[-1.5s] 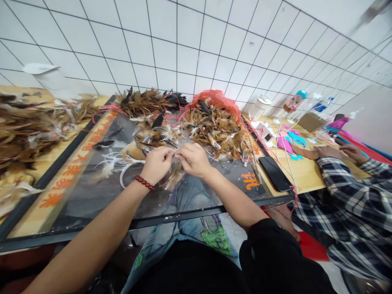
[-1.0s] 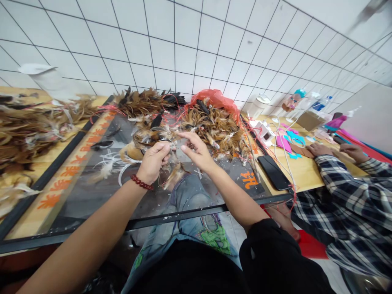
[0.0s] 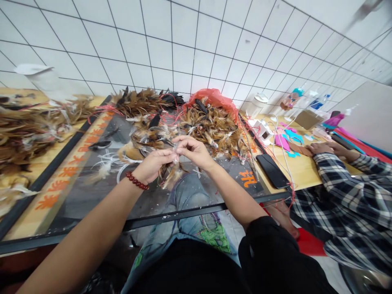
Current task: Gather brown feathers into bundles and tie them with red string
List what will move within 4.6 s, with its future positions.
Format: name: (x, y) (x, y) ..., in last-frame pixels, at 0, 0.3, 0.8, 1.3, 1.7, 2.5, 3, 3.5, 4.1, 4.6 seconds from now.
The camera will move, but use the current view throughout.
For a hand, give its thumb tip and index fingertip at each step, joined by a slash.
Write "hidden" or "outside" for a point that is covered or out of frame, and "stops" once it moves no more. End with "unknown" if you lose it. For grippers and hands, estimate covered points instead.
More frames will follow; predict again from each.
small tuft of brown feathers: (174, 162) (173, 164) (174, 158) (174, 157) (171, 158) (170, 157) (169, 156) (171, 154) (168, 149) (171, 153)
left hand: (179, 157)/(176, 160) (181, 160)/(178, 165) (179, 155)/(178, 162) (175, 150)/(177, 155) (174, 150)/(171, 150) (168, 147)/(171, 148) (166, 147)/(170, 148) (166, 146)/(169, 147) (161, 141)/(157, 146) (171, 146)/(168, 150)
right hand: (176, 150)/(178, 152) (174, 153)/(177, 154) (174, 150)/(176, 144) (174, 147)/(177, 152) (170, 154)/(174, 149) (173, 154)/(172, 154) (171, 150)/(170, 145) (179, 141)/(181, 147) (183, 143)/(182, 143) (179, 147)/(177, 150)

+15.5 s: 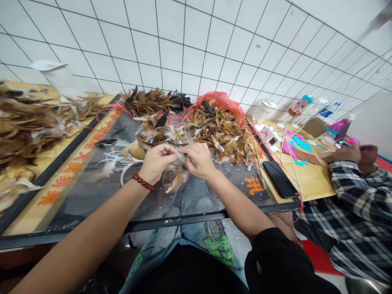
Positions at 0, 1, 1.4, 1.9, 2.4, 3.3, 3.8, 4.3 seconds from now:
small tuft of brown feathers: (181, 158) (182, 161) (183, 159) (121, 119) (96, 133) (30, 171) (152, 118) (152, 130)
left hand: (181, 157)/(175, 154) (179, 157)/(183, 157) (184, 156)/(179, 147) (113, 132)/(103, 130) unknown
right hand: (188, 157)/(179, 153) (186, 152)/(181, 153) (189, 150)/(186, 151) (193, 149)/(189, 150) (181, 155)/(179, 154) (153, 145)/(150, 134) (149, 168)/(148, 157) (218, 117)/(224, 113)

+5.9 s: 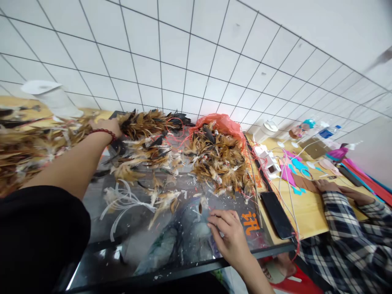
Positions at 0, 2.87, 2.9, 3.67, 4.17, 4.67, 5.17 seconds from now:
large brown and black feather bundle with red string: (152, 123) hidden hidden hidden (107, 118) (83, 115) (93, 110)
right hand: (212, 224)/(206, 222) (232, 188)/(224, 172) (231, 185)/(222, 170) (226, 152)/(222, 149) (217, 174)/(217, 172) (212, 176)/(209, 170) (219, 170)/(216, 168)

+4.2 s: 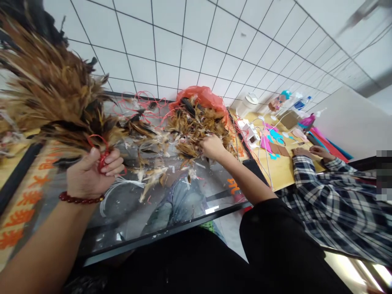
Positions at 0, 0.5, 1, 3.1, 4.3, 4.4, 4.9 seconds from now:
large brown and black feather bundle with red string: (55, 82) (17, 78) (30, 71) (147, 116) (171, 124) (154, 113) (151, 115)
small blue scissors: (197, 145) (197, 145) (197, 145) (177, 135) (200, 125) (202, 124) hidden
left hand: (102, 150)/(104, 159) (112, 150)/(115, 157) (113, 153)/(115, 161) (137, 157)/(130, 162) (148, 164)/(138, 168) (140, 158)/(132, 166) (137, 157)/(133, 166)
right hand: (202, 149)/(203, 148) (198, 152)/(195, 146) (204, 144)/(201, 143) (169, 135)/(168, 118) (198, 104)/(189, 113) (203, 112)/(190, 117) (144, 138)/(141, 121)

